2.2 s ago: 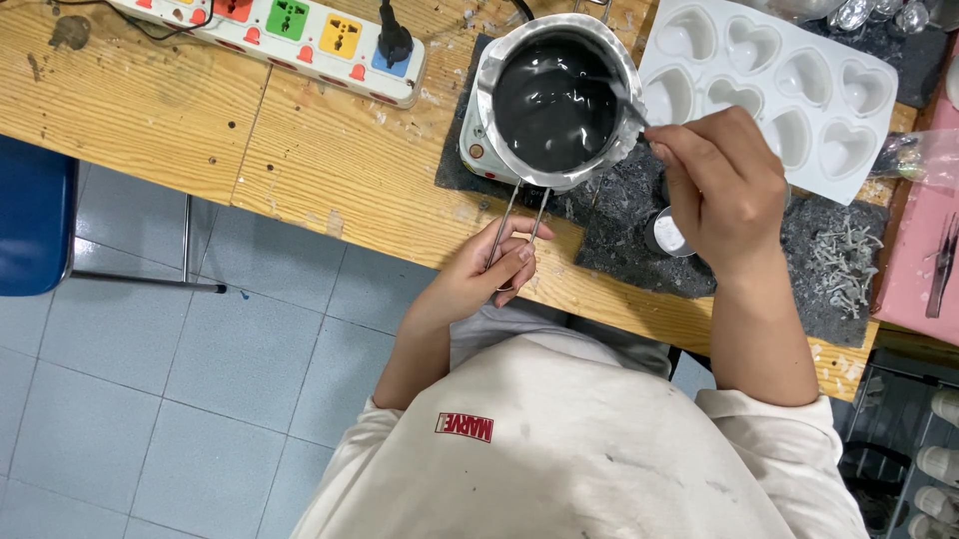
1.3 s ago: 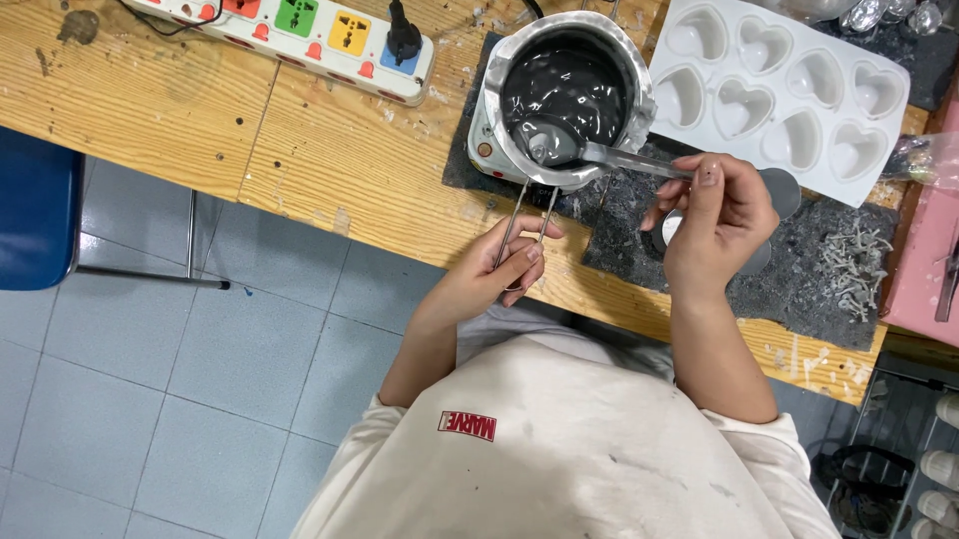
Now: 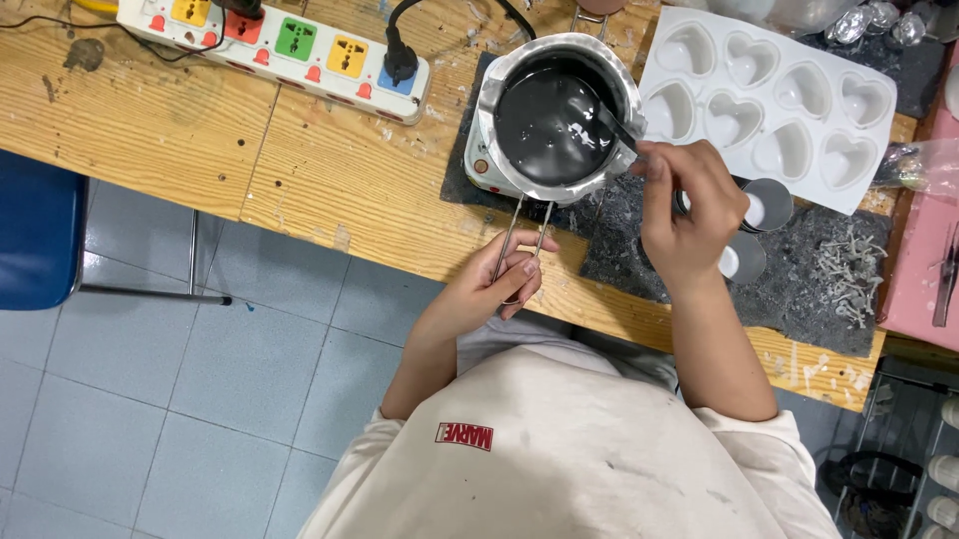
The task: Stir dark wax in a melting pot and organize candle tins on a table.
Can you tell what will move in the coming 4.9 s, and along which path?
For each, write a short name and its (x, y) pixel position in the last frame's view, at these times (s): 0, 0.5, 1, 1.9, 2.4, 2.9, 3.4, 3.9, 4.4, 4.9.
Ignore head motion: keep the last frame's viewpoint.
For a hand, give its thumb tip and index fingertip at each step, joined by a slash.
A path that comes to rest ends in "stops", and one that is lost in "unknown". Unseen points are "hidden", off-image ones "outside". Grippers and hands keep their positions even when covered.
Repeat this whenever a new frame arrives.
metal spoon: (617, 130) (598, 151) (627, 150) (599, 161) (619, 149) (601, 168) (639, 138) (603, 137) (634, 127) (616, 159)
right hand: (651, 152)/(647, 147) (688, 151)/(662, 153) (690, 163)/(684, 166) (690, 175)/(671, 173) (651, 168)/(648, 167) (696, 177)/(670, 180) (700, 163)/(690, 162) (671, 136)/(653, 136) (712, 142)/(695, 140) (683, 156)/(668, 163)

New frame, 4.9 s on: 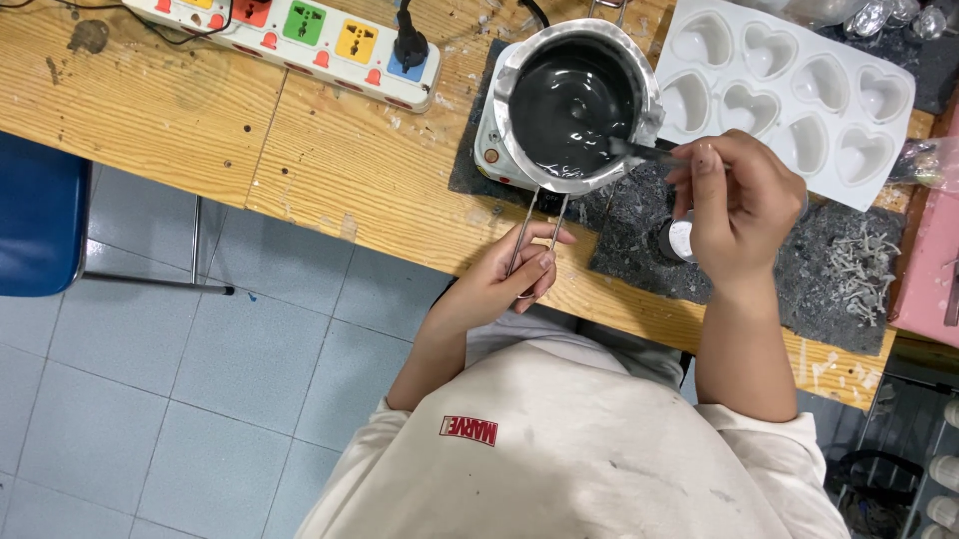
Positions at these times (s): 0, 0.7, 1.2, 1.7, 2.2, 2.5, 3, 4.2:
metal spoon: (631, 150) (640, 148) (639, 139) (618, 142) (647, 121) (627, 155) (637, 145) (658, 93)
right hand: (701, 147)/(684, 154) (750, 152)/(720, 157) (695, 147)/(679, 148) (726, 133)/(696, 138) (700, 134)/(695, 140) (713, 148)/(689, 155) (750, 153)/(721, 153) (726, 129)/(716, 125)

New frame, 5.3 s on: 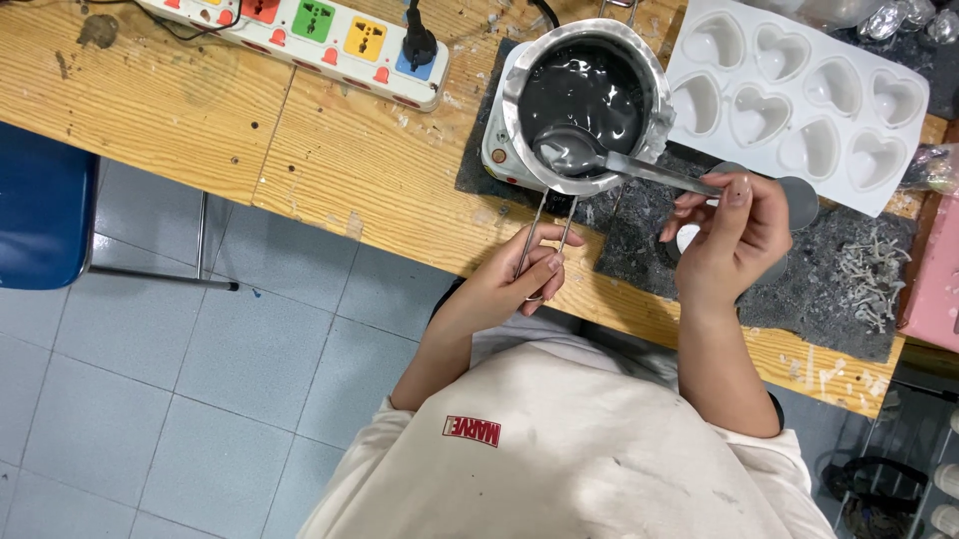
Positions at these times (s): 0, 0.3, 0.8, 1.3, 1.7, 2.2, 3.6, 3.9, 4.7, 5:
metal spoon: (632, 166) (656, 146) (636, 141) (621, 150) (618, 142) (609, 144) (620, 147) (661, 111) (618, 150) (631, 162)
right hand: (741, 186)/(713, 186) (728, 183)/(715, 174) (695, 151)/(682, 155) (726, 155)/(697, 156) (718, 172)/(694, 163) (696, 193)/(677, 182) (721, 172)/(697, 164) (717, 155)/(706, 147) (725, 158)/(698, 159) (743, 171)/(714, 175)

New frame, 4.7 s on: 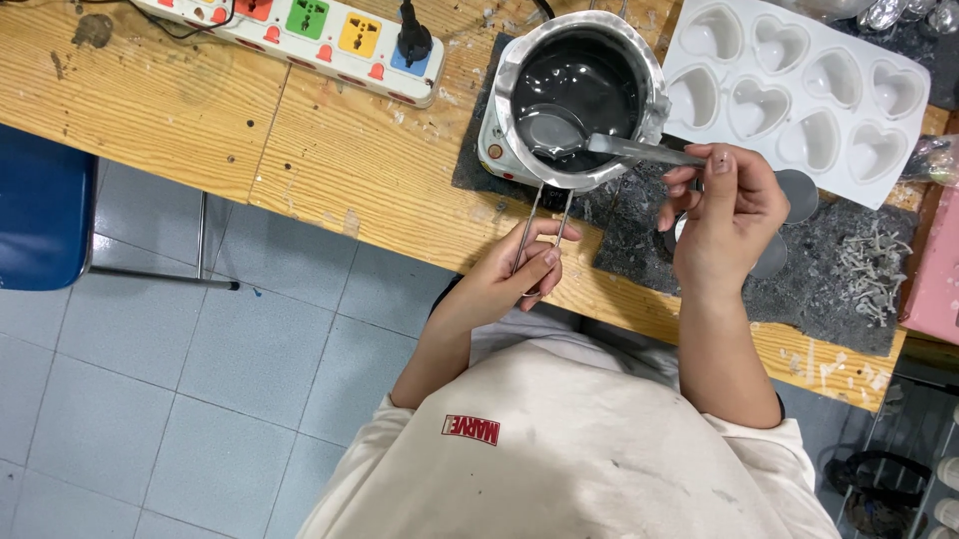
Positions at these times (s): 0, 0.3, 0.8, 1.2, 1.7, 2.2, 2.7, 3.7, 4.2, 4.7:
metal spoon: (617, 147) (630, 158) (634, 165) (631, 167) (637, 162) (647, 147) (759, 170) (940, 231) (661, 106) (616, 155)
left hand: (556, 255)/(577, 236) (555, 254)/(576, 235) (553, 255)/(575, 236) (553, 255)/(574, 237) (554, 255)/(576, 237) (552, 250)/(574, 233) (550, 247)/(573, 227) (544, 240)/(568, 219) (546, 256)/(566, 229) (553, 258)/(572, 233)
right hand: (725, 154)/(698, 155) (743, 166)/(714, 171) (736, 193)/(714, 192) (717, 207)/(703, 198) (736, 185)/(710, 186) (766, 134)/(739, 144) (900, 188)/(865, 189) outside (699, 141)/(699, 133) (678, 158)/(663, 164)

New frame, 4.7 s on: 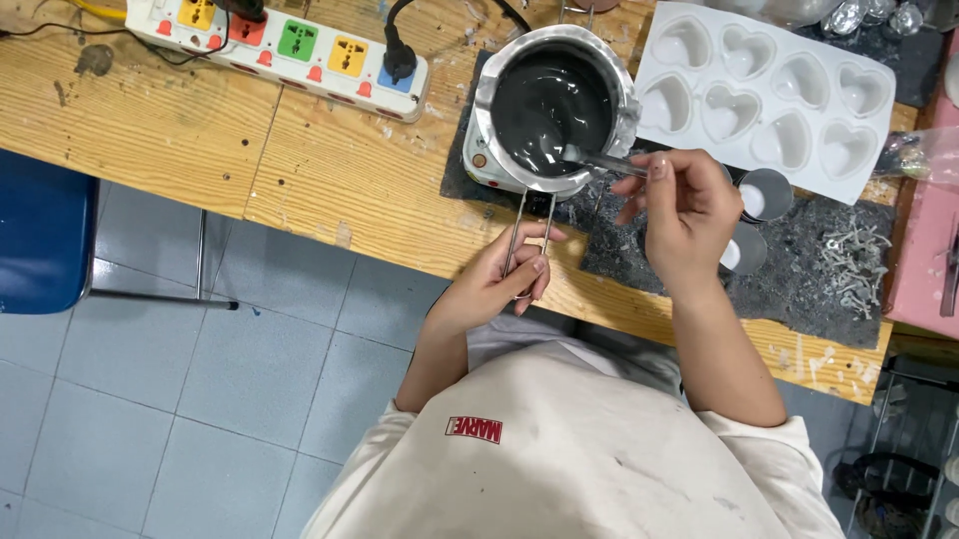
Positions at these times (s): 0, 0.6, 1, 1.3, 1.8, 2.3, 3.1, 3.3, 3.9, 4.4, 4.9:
metal spoon: (596, 160) (637, 130) (606, 128) (592, 137) (616, 120) (590, 156) (613, 118) (609, 156) (592, 164) (606, 149) (589, 147)
right hand: (655, 160)/(641, 166) (702, 149)/(689, 146) (646, 137)/(636, 134) (683, 131)/(661, 134) (664, 136)/(661, 141) (678, 154)/(656, 161) (651, 136)/(653, 136) (654, 151)/(647, 156) (686, 181)/(663, 179) (671, 180)/(662, 176) (651, 159)/(633, 158)

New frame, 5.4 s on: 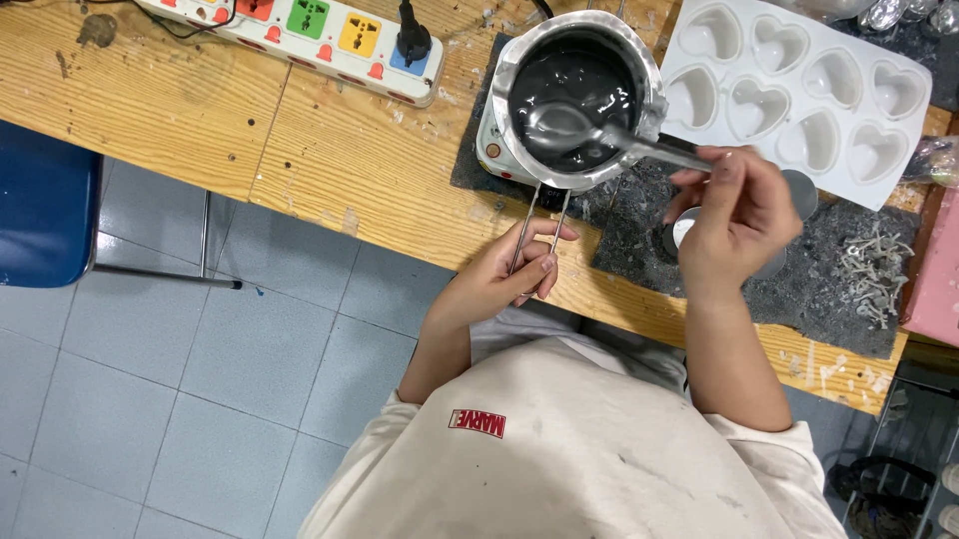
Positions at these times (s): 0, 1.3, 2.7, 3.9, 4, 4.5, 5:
metal spoon: (629, 142) (667, 115) (629, 147) (625, 132) (620, 140) (659, 108) (629, 153)
right hand: (729, 153)/(706, 153) (733, 139)/(720, 136) (703, 146)/(686, 152) (688, 142)/(670, 142) (696, 143)/(674, 143) (732, 128)/(716, 127) (704, 147)/(685, 154)

